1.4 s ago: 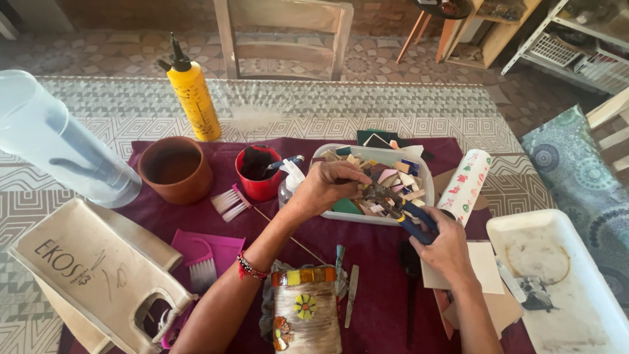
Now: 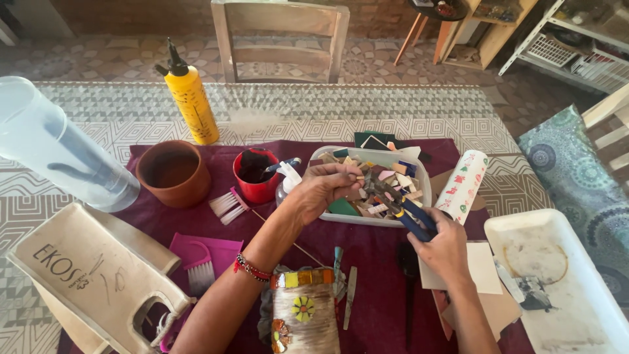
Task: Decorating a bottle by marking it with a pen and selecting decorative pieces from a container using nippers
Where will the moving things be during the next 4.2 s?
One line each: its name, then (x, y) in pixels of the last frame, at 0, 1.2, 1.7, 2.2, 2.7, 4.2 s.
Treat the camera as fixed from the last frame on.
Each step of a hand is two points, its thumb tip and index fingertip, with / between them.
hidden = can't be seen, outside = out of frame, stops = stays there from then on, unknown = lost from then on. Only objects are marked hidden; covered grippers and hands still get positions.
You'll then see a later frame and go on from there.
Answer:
right hand: (409, 232)/(418, 214) (406, 236)/(415, 210) (408, 236)/(415, 212) (403, 227)/(419, 209) (395, 228)/(413, 208) (395, 227)/(407, 218)

